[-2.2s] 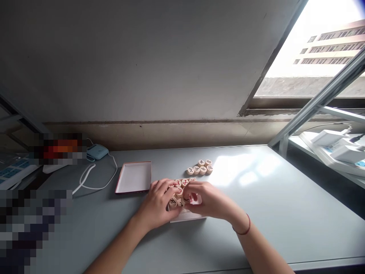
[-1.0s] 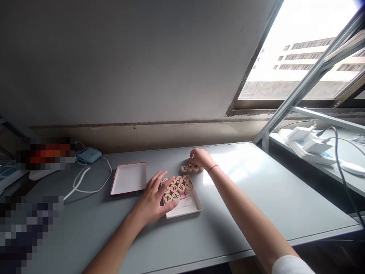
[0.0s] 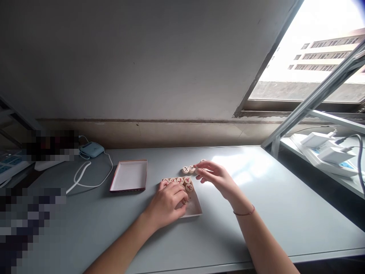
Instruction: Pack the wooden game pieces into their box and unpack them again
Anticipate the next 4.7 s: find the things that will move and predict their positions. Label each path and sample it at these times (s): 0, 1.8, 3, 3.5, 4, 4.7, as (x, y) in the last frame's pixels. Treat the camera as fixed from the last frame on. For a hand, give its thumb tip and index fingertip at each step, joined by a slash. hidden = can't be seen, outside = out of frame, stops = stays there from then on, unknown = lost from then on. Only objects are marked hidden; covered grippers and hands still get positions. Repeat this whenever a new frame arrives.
round wooden chess piece: (203, 163) (203, 163) (204, 162) (203, 162) (193, 167) (200, 171)
left hand: (185, 202)/(187, 203) (173, 193)/(177, 185) unknown

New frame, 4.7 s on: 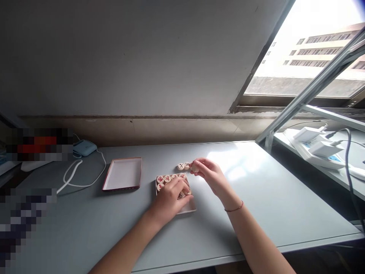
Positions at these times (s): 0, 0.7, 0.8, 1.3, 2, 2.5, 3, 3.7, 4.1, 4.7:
round wooden chess piece: (194, 167) (195, 189) (194, 196) (187, 194) (186, 187) stops
round wooden chess piece: (181, 166) (181, 166) (181, 166) (181, 166) (179, 166) (172, 162) (160, 194) hidden hidden (165, 203)
left hand: (189, 195)/(188, 196) (181, 198)/(181, 186) (175, 204)/(176, 181) (169, 216)/(174, 184) (169, 211)/(171, 178) (165, 189)/(164, 169) (159, 196)/(166, 192) (168, 209)/(174, 193) (175, 196)/(178, 194) (166, 207)/(172, 202)
right hand: (196, 161)/(193, 167) (192, 191)/(191, 188) (192, 197)/(189, 194) (189, 198)/(188, 200) (177, 165)/(179, 163) (170, 160)/(171, 159) (172, 172)/(172, 173) (170, 180)/(171, 182) (170, 180)/(170, 183) (170, 183)/(171, 183)

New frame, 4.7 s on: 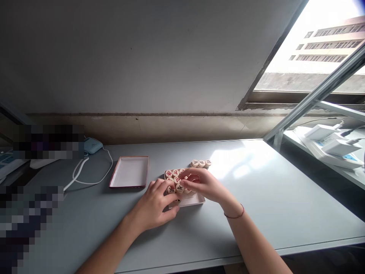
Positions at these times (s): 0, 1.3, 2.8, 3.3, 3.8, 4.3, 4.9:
round wooden chess piece: (195, 163) (195, 163) (187, 165) (191, 175) (192, 175) (192, 181) (181, 199)
left hand: (175, 205)/(181, 200) (175, 216)/(176, 196) (178, 184)/(181, 168) (178, 190)/(184, 191) (182, 199)/(189, 204) (182, 204)/(187, 205) (173, 198)/(180, 197)
right hand: (180, 181)/(180, 182) (183, 176)/(183, 179) (189, 169)/(186, 164) (189, 176)/(185, 173) (192, 175)/(188, 174) (193, 188)/(189, 183) (183, 205)/(183, 205)

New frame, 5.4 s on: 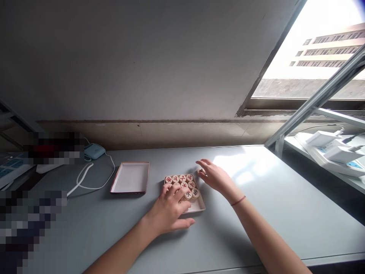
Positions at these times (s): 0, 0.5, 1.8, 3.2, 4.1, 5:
game box base: (184, 196) (184, 196) (184, 196) (183, 190) (176, 180) (175, 181)
left hand: (194, 220)/(188, 208) (188, 215)/(182, 208) (186, 199)/(193, 201) (177, 206)/(179, 202) (179, 194)/(182, 183) (184, 194)/(184, 187)
right hand: (202, 171)/(196, 164) (200, 172)/(196, 171) (201, 173)/(197, 177) (196, 208)/(192, 202) (200, 175)/(197, 166) (189, 190)/(190, 190)

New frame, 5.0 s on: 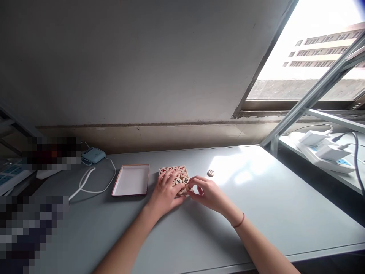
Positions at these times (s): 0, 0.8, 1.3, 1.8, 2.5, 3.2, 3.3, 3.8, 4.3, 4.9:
printed game box lid: (132, 180) (132, 180) (132, 180) (132, 180) (174, 163) (175, 180) (175, 180) (173, 171) stops
round wooden chess piece: (210, 173) (210, 173) (187, 188) (187, 187) (184, 184) stops
left hand: (184, 195)/(184, 188) (186, 197)/(188, 186) (177, 195)/(182, 179) (166, 175)/(162, 165) (153, 165)/(156, 160) (161, 182)/(162, 179) (161, 183)/(162, 180) (160, 174)/(161, 168) (151, 168)/(152, 173) (151, 169)/(152, 174)
right hand: (189, 191)/(189, 191) (203, 175)/(199, 171) (189, 188)/(189, 191) (192, 183)/(189, 184) (191, 181)/(190, 170) (189, 183)/(187, 181) (189, 187)/(187, 184) (186, 179)/(184, 172) (192, 165)/(193, 170) (190, 166)/(192, 172)

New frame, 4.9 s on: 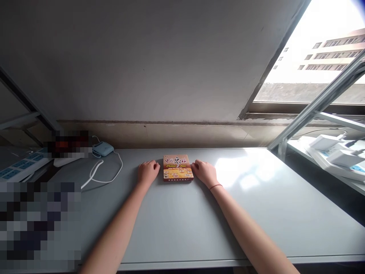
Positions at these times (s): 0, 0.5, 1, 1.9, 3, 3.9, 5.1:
game box base: hidden hidden hidden hidden (179, 173) (177, 169) (170, 181)
printed game box lid: (177, 167) (177, 167) (177, 167) (177, 167) (177, 165) (146, 166) (134, 177)
left hand: (156, 164)/(156, 170) (156, 165)/(156, 171) (157, 166)/(156, 172) (157, 166)/(156, 172) (182, 183)/(178, 164) (151, 163)/(151, 162) (159, 168)/(157, 168)
right hand: (194, 164)/(195, 170) (194, 166)/(197, 172) (194, 166)/(197, 172) (194, 166)/(198, 172) (193, 161)/(187, 165) (192, 168)/(186, 163) (185, 184)/(179, 175)

